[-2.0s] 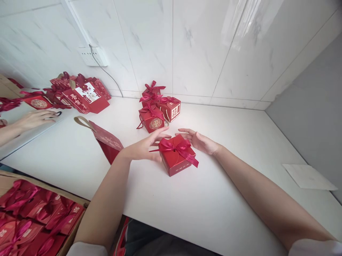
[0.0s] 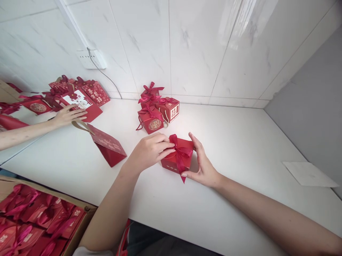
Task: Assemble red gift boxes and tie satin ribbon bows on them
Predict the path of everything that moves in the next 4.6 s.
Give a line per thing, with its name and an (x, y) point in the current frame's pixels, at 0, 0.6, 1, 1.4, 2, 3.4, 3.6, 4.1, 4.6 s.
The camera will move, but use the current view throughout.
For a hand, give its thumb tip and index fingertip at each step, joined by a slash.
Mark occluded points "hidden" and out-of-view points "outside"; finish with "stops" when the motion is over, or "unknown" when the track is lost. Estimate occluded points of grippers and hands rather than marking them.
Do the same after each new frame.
left hand: (172, 150)/(175, 148) (172, 150)/(173, 150) (172, 153)/(172, 154) (165, 135)/(163, 134) (174, 149)/(159, 152) (161, 158)/(154, 164) (158, 163)/(154, 165) (157, 153)/(160, 153) (174, 152)/(174, 151)

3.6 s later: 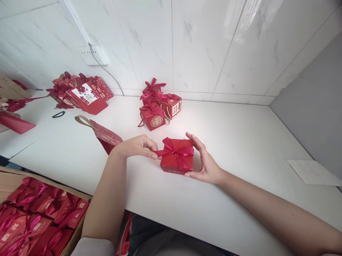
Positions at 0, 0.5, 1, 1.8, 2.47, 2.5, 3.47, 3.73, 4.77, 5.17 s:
red gift box with bow: (177, 156) (177, 157) (177, 158) (178, 158) (178, 156) (178, 156) (182, 151) (183, 137) (186, 131) (180, 127)
left hand: (158, 158)/(155, 161) (158, 148)/(161, 149) (175, 148)/(175, 147) (174, 151)/(175, 152) (171, 142)/(169, 145) (170, 141)/(170, 142) unknown
right hand: (184, 175)/(192, 135) (199, 158)/(189, 136) (189, 139)/(188, 147) (187, 148)/(192, 154) (193, 144)/(182, 132) (194, 141)/(183, 129) (200, 166)/(183, 140) (194, 146)/(190, 124) (195, 135)/(191, 123) (193, 135)/(190, 123)

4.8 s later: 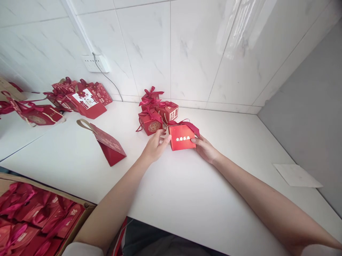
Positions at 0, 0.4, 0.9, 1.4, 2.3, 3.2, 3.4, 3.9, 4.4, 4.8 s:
red gift box with bow: (182, 136) (177, 132) (176, 133) (177, 133) (176, 133) (172, 127) (170, 127) (166, 126) (179, 135) (180, 136)
left hand: (169, 137)/(169, 134) (166, 130)/(170, 129) (166, 131)/(168, 129) (166, 130)/(168, 130) (169, 131)/(176, 129) (157, 126)/(177, 131) (157, 126)/(179, 132) (155, 127)/(176, 133) (163, 129)/(184, 143) (163, 128)/(183, 143)
right hand: (191, 140)/(187, 129) (189, 140)/(186, 129) (188, 142)/(185, 129) (188, 141)/(185, 129) (186, 147)/(191, 126) stops

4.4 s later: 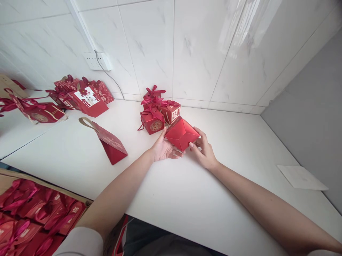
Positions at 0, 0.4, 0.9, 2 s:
red gift box with bow: (182, 134) (182, 135) (182, 135) (159, 147)
left hand: (165, 127)/(186, 142) (165, 127)/(185, 143) (168, 129)/(186, 142) (140, 117)/(146, 124)
right hand: (191, 144)/(195, 127) (190, 144)/(194, 128) (190, 145)/(194, 128) (190, 147)/(186, 146)

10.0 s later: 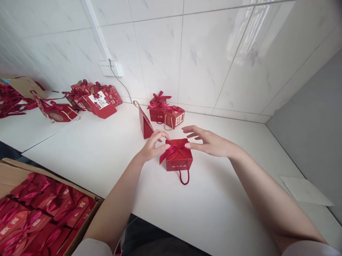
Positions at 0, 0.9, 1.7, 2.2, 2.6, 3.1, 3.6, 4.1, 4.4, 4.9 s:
red gift box with cord handles: (178, 156) (173, 160) (177, 173) (169, 164) (175, 153) (175, 166) (175, 166) (178, 167) (184, 168) (181, 167)
red satin ribbon: (174, 150) (172, 152) (177, 161) (173, 153) (175, 142) (175, 158) (174, 156) (181, 129) (183, 139) (181, 159)
left hand: (168, 145)/(169, 142) (161, 149)/(153, 159) (159, 159)/(154, 168) (105, 131)/(108, 142) (100, 127)/(106, 139) (126, 125)/(125, 134) (150, 111)/(144, 120) (187, 105)/(179, 86) (173, 87)/(169, 93) (163, 148)/(161, 147)
right hand: (187, 146)/(182, 135) (187, 145)/(188, 148) (199, 160)/(202, 165) unknown

